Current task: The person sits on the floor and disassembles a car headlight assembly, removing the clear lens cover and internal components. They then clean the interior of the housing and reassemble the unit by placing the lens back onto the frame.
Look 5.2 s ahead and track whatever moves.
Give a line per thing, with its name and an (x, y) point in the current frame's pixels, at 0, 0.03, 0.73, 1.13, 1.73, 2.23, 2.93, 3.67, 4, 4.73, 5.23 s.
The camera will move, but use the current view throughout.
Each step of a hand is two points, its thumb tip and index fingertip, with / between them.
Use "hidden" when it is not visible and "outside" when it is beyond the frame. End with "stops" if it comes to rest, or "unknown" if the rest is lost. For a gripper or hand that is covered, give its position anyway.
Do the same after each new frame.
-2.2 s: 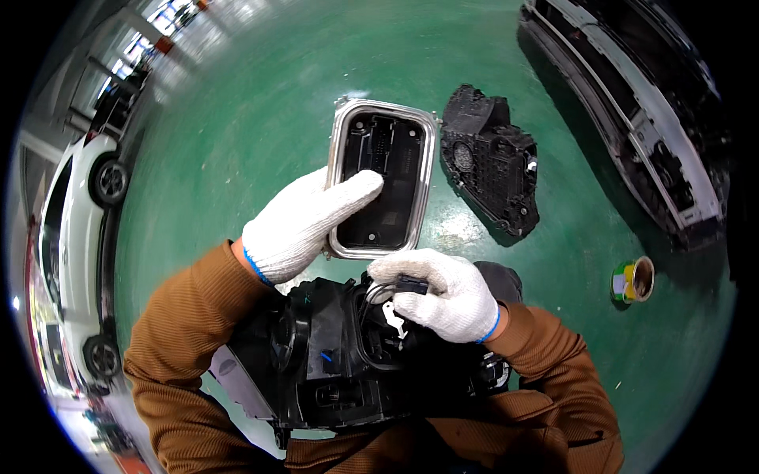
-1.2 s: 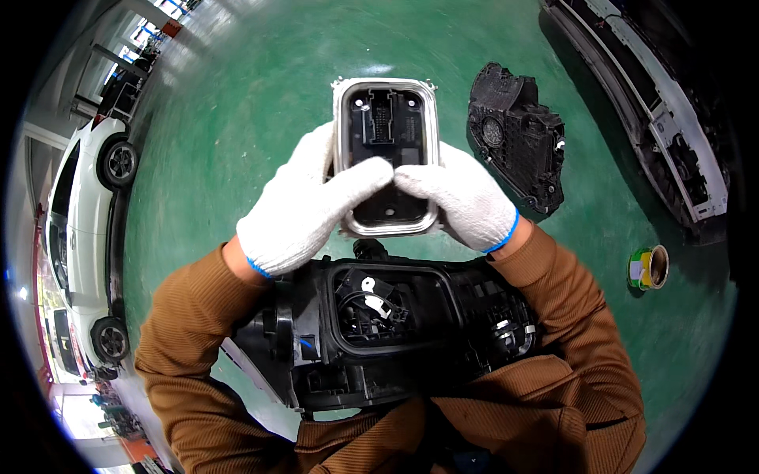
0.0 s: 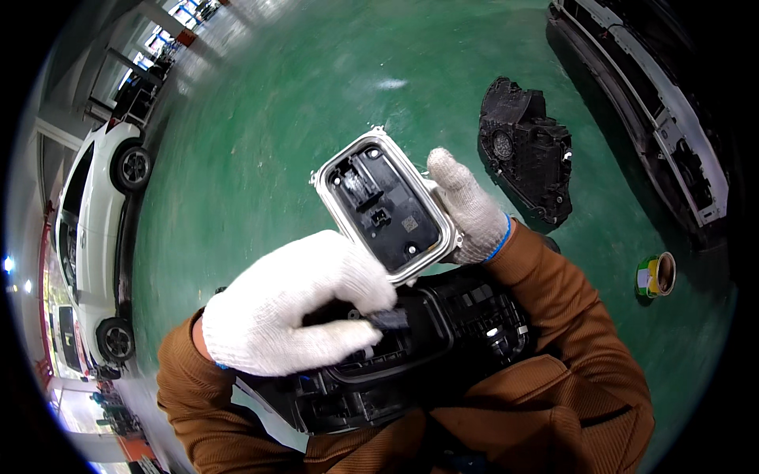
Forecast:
silver metal control module: (383, 206) (386, 209) (390, 241) (384, 244) (386, 243) (387, 251) (398, 245) (445, 240) (449, 240) (458, 252) (434, 265)
wiring connector with white latch: (382, 326) (382, 323) (357, 310) (365, 308) (372, 306) (378, 311) (375, 304) (392, 278) (394, 284) (404, 273) (376, 287)
left hand: (372, 337)/(373, 312) (367, 330)/(366, 304) (350, 294)/(368, 272) (348, 301)/(374, 275) (383, 305)/(351, 278) (400, 301)/(363, 292) (363, 333)/(349, 291) (372, 285)/(379, 252) (384, 301)/(381, 270) (398, 286)/(378, 256) (368, 303)/(344, 272)
right hand: (421, 149)/(363, 181) (422, 148)/(364, 181) (391, 163)/(359, 228) (370, 221)/(336, 218) (395, 214)/(343, 194) (392, 258)/(350, 202) (424, 277)/(393, 221) (466, 266)/(467, 220) (469, 279)/(476, 216) (484, 277)/(482, 237) (469, 294)/(454, 248)

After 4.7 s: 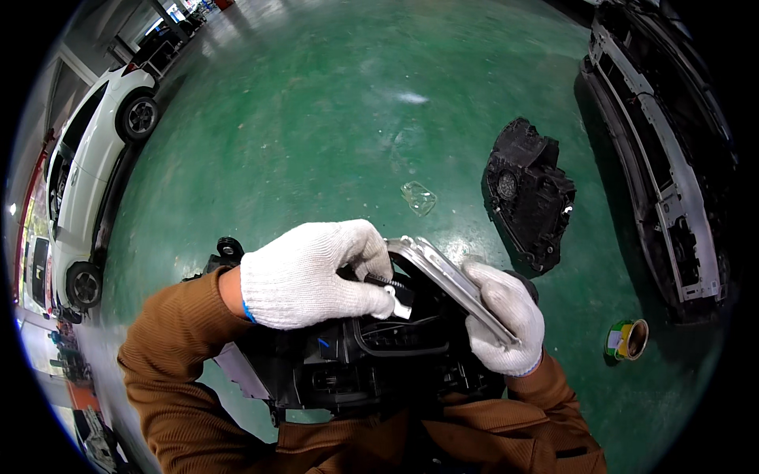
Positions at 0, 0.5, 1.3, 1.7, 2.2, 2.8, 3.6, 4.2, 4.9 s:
silver metal control module: (452, 288) (426, 296) (414, 288) (415, 302) (410, 317) (400, 324) (389, 306) (386, 273) (397, 284)
wiring connector with white latch: (396, 297) (367, 307) (375, 335) (365, 329) (372, 341) (368, 341) (356, 324) (356, 307) (358, 316)
left hand: (388, 309)/(374, 275) (354, 319)/(337, 285) (332, 334)/(350, 310) (332, 349)/(331, 318) (338, 369)/(351, 359) (340, 359)/(347, 347) (334, 337)/(344, 262) (342, 319)/(331, 253) (345, 327)/(350, 251)
right hand: (469, 316)/(480, 282) (451, 329)/(451, 287) (434, 329)/(439, 275) (440, 340)/(443, 290) (450, 349)/(433, 300) (445, 354)/(420, 310) (427, 338)/(406, 278) (386, 323)/(364, 263) (377, 332)/(352, 267)

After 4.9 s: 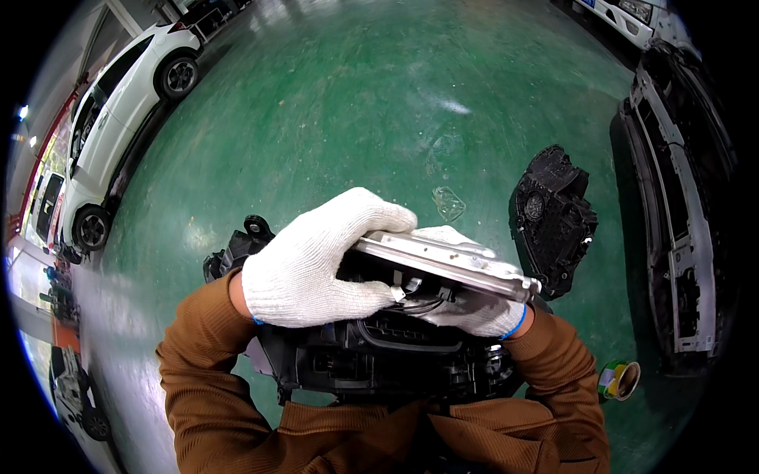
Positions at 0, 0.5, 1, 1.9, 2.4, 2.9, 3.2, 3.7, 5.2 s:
silver metal control module: (441, 264) (446, 264) (438, 262) (443, 283) (428, 333) (433, 306) (420, 299) (418, 300) (409, 327)
black headlight assembly: (374, 341) (374, 341) (374, 341) (374, 341) (374, 341) (374, 341) (345, 321) (341, 322) (427, 350)
left hand: (384, 298)/(406, 223) (385, 295)/(414, 218) (377, 291)/(408, 222) (374, 291)/(409, 240) (379, 306)/(412, 271) (308, 261)/(318, 213) (340, 254)/(345, 242) (349, 253)/(359, 234) (340, 404)/(384, 297)
right hand: (408, 312)/(399, 242) (399, 306)/(411, 231) (390, 298)/(405, 232) (417, 288)/(410, 247) (492, 362)/(456, 273) (476, 381)/(436, 276) (463, 369)/(427, 279) (457, 365)/(423, 286) (460, 331)/(438, 284)

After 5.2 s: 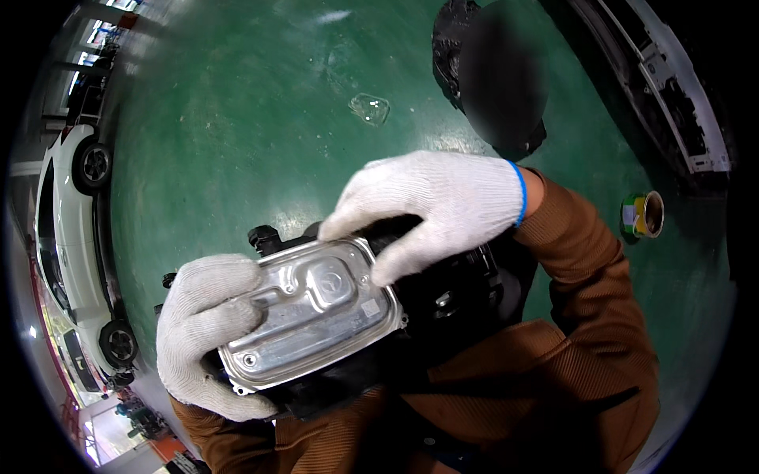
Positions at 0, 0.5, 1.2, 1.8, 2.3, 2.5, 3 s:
silver metal control module: (308, 313) (316, 291) (314, 317) (319, 324) (307, 280) (317, 262) (298, 256)
black headlight assembly: (356, 320) (377, 293) (364, 314) (368, 317) (364, 258) (373, 244) (376, 243)
left hand: (287, 418)/(248, 303) (294, 363)/(265, 308) (269, 392)/(270, 318) (276, 404)/(270, 318) (267, 385)/(260, 294) (254, 358)/(267, 275) (228, 337)/(246, 274)
right hand: (381, 283)/(335, 233) (354, 261)/(324, 236) (290, 236)/(264, 292) (257, 204)/(312, 298) (507, 73)/(501, 81) (493, 158)/(494, 160) (471, 150)/(474, 148)

